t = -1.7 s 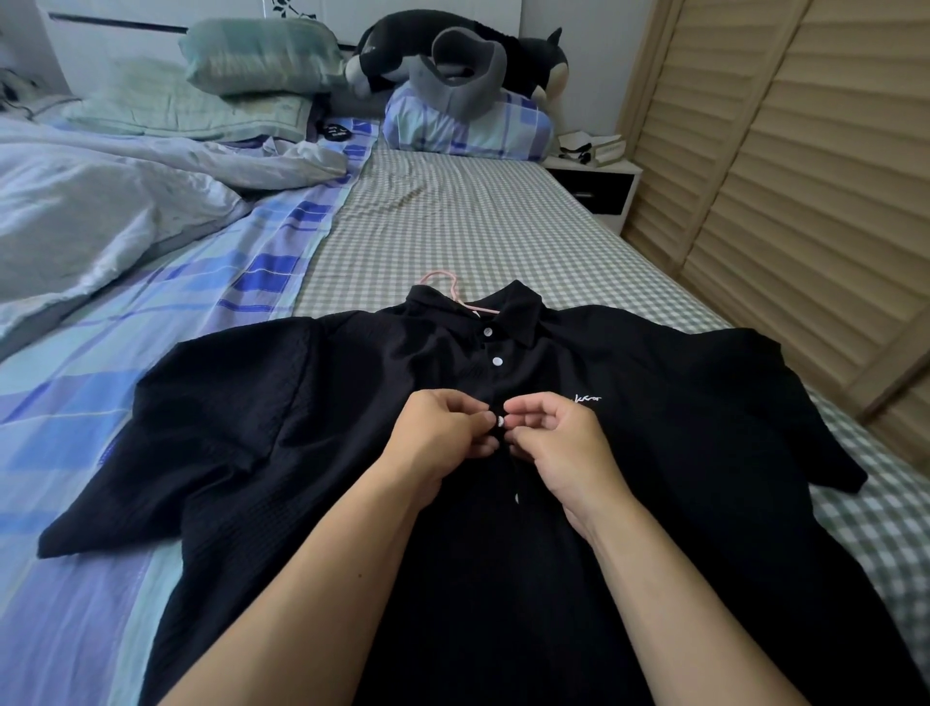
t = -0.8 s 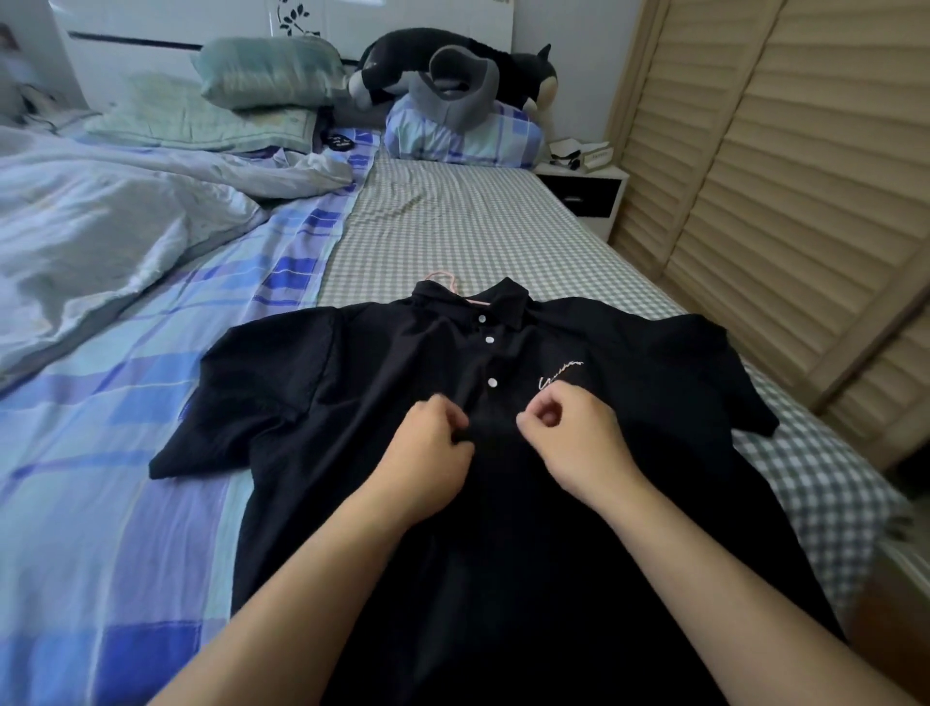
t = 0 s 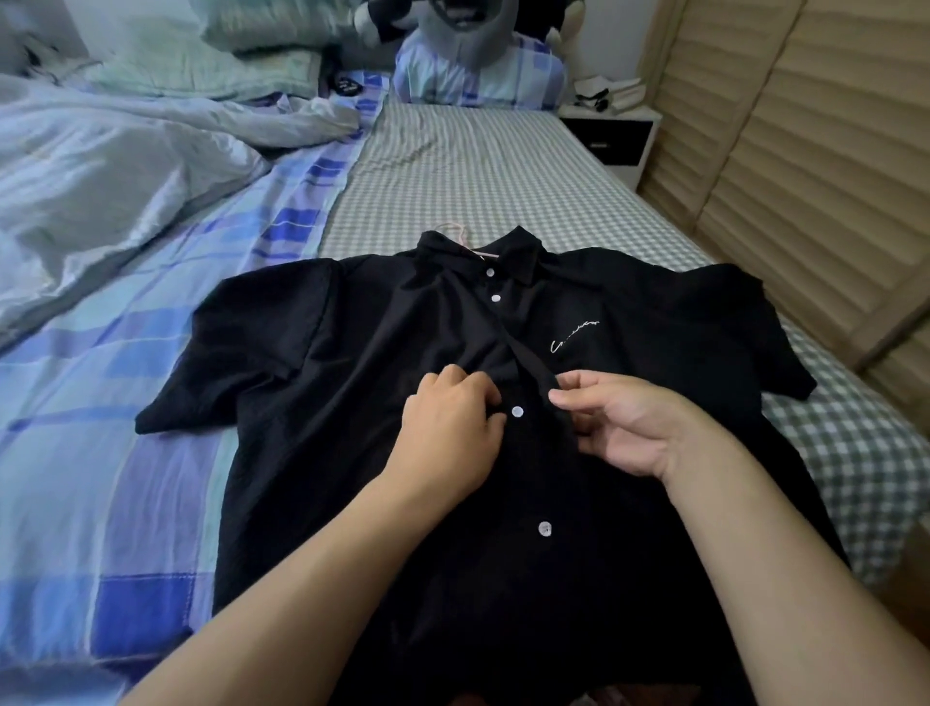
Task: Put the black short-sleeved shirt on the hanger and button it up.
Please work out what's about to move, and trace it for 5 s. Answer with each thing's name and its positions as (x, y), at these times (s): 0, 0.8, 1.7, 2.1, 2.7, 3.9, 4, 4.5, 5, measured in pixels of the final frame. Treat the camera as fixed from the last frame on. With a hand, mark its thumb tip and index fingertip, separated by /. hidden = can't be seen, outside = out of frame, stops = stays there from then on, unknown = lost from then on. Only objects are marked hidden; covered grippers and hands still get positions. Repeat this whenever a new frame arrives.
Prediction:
black short-sleeved shirt: (516, 437) (516, 437) (517, 432) (513, 432) (510, 434) (519, 444) (523, 449) stops
left hand: (499, 404)/(496, 392) (519, 430)/(518, 437) (521, 426)/(519, 425) (514, 429)/(515, 425) (529, 425)/(521, 427) (449, 499)/(480, 506) (464, 511)/(498, 510) (533, 538)/(546, 521) (554, 561)/(546, 555)
right hand: (541, 405)/(542, 391) (532, 407)/(537, 395) (529, 421)/(530, 408) (531, 428)/(510, 418) (547, 433)/(512, 410) (500, 509)/(543, 489) (530, 492)/(550, 489) (569, 506)/(587, 535) (587, 562)/(572, 536)

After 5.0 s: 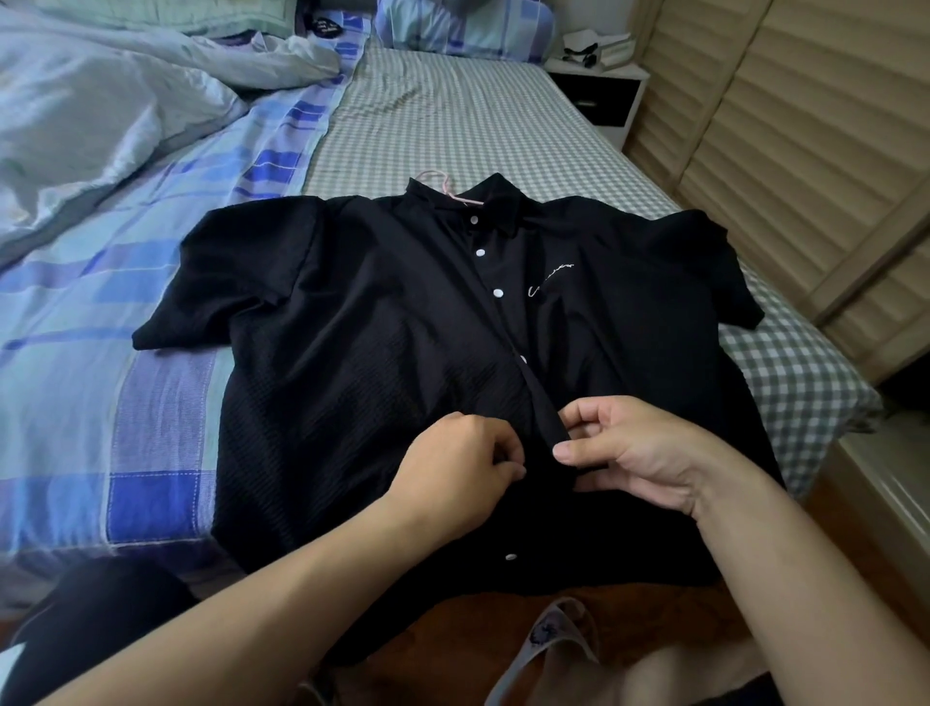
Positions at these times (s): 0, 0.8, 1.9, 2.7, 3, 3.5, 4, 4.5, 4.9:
black short-sleeved shirt: (497, 371) (484, 386) (482, 385) (480, 386) (480, 386) (497, 381) (473, 326) (471, 286) (474, 278)
pink clothes hanger: (453, 195) (453, 195) (453, 195) (453, 195) (453, 195) (453, 195) (453, 151) (468, 146) (471, 155)
left hand: (524, 462)/(517, 458) (515, 459)/(520, 464) (520, 459)/(522, 451) (507, 457)/(500, 443) (509, 456)/(504, 446) (426, 253)/(439, 255) (394, 214)/(400, 195) (404, 174)/(403, 184) (419, 164)/(435, 160)
right hand: (552, 461)/(541, 441) (525, 455)/(528, 447) (523, 464)/(514, 448) (510, 459)/(519, 467) (519, 475)/(523, 489) (556, 222)/(533, 220) (547, 193)/(536, 200) (504, 181)/(501, 159) (507, 200)/(511, 168)

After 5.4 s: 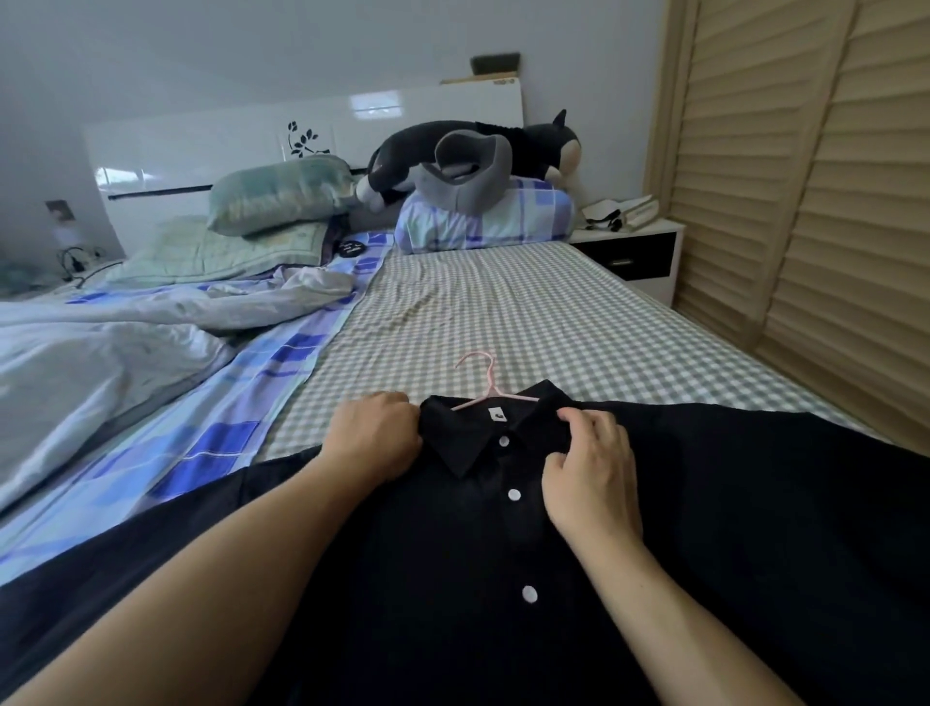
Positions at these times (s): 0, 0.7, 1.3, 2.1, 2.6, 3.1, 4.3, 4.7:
black short-sleeved shirt: (516, 604) (522, 604) (517, 624) outside hidden hidden hidden hidden
pink clothes hanger: (493, 392) (487, 396) (487, 381) (522, 394) stops
left hand: (412, 418)/(408, 424) (415, 417)/(412, 418) (384, 358)/(377, 372) (450, 583)/(432, 520) unknown
right hand: (567, 454)/(564, 408) (584, 448)/(563, 421) (553, 384)/(556, 365) (549, 546)/(559, 471) unknown

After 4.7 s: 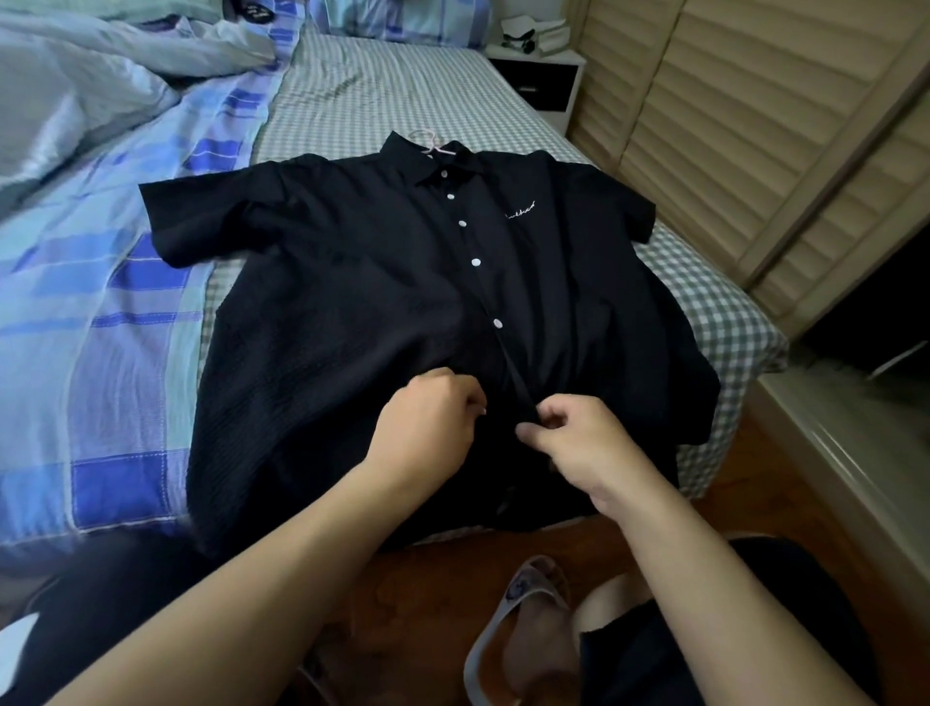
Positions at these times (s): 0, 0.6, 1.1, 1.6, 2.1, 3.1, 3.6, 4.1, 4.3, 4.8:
left hand: (475, 401)/(483, 402) (493, 409)/(499, 410) (497, 407)/(501, 406) (508, 398)/(505, 411) (494, 410)/(485, 397) (488, 400)/(485, 395) (485, 423)/(501, 396) (484, 399)/(480, 402) (478, 423)/(502, 405) (493, 411)/(493, 405)
right hand: (517, 426)/(535, 441) (498, 408)/(503, 419) (499, 421)/(505, 413) (503, 409)/(501, 414) (503, 408)/(499, 392) (514, 401)/(509, 386) (498, 407)/(500, 391) (516, 387)/(502, 358) (500, 400)/(497, 371) (497, 386)/(492, 395)

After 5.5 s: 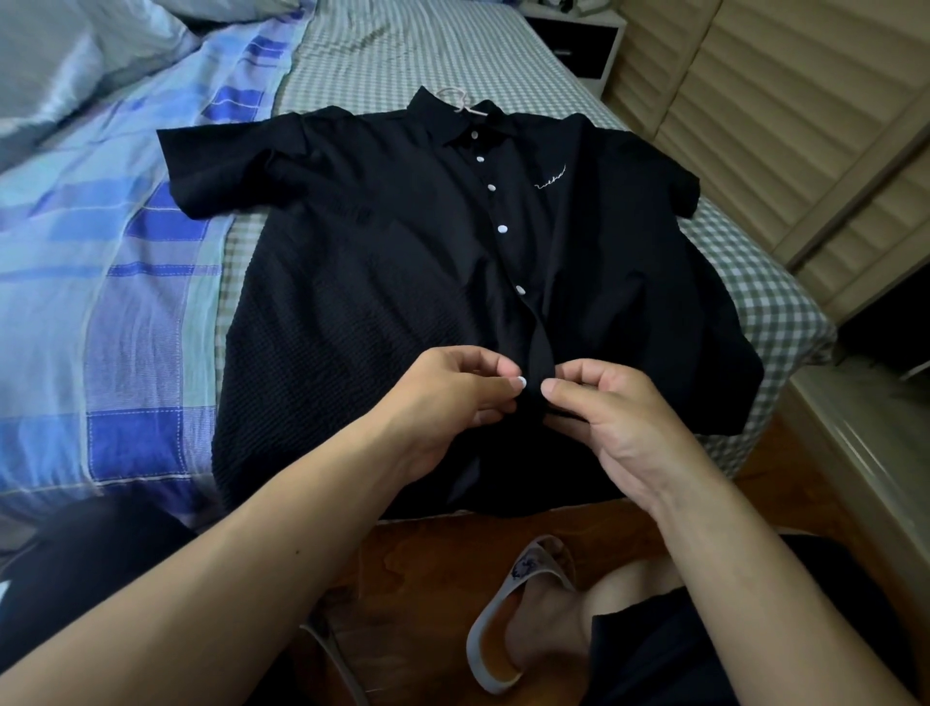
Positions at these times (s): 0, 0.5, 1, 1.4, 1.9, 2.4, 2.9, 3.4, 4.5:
pink clothes hanger: (465, 109) (465, 109) (465, 109) (465, 109) (465, 109) (465, 109) (465, 109) (465, 109) (467, 50)
left hand: (524, 386)/(522, 379) (524, 382)/(521, 375) (540, 364)/(525, 375) (512, 375)/(510, 366) (517, 375)/(507, 365) (508, 386)/(491, 369) (441, 362)/(435, 334) (389, 394)/(369, 330) (384, 186)/(376, 183)
right hand: (538, 383)/(534, 380) (523, 391)/(532, 389) (536, 388)/(516, 382) (533, 387)/(521, 373) (530, 376)/(526, 381) (527, 383)/(520, 392) (631, 362)/(665, 321) (746, 418)/(742, 355) (551, 101)/(554, 106)

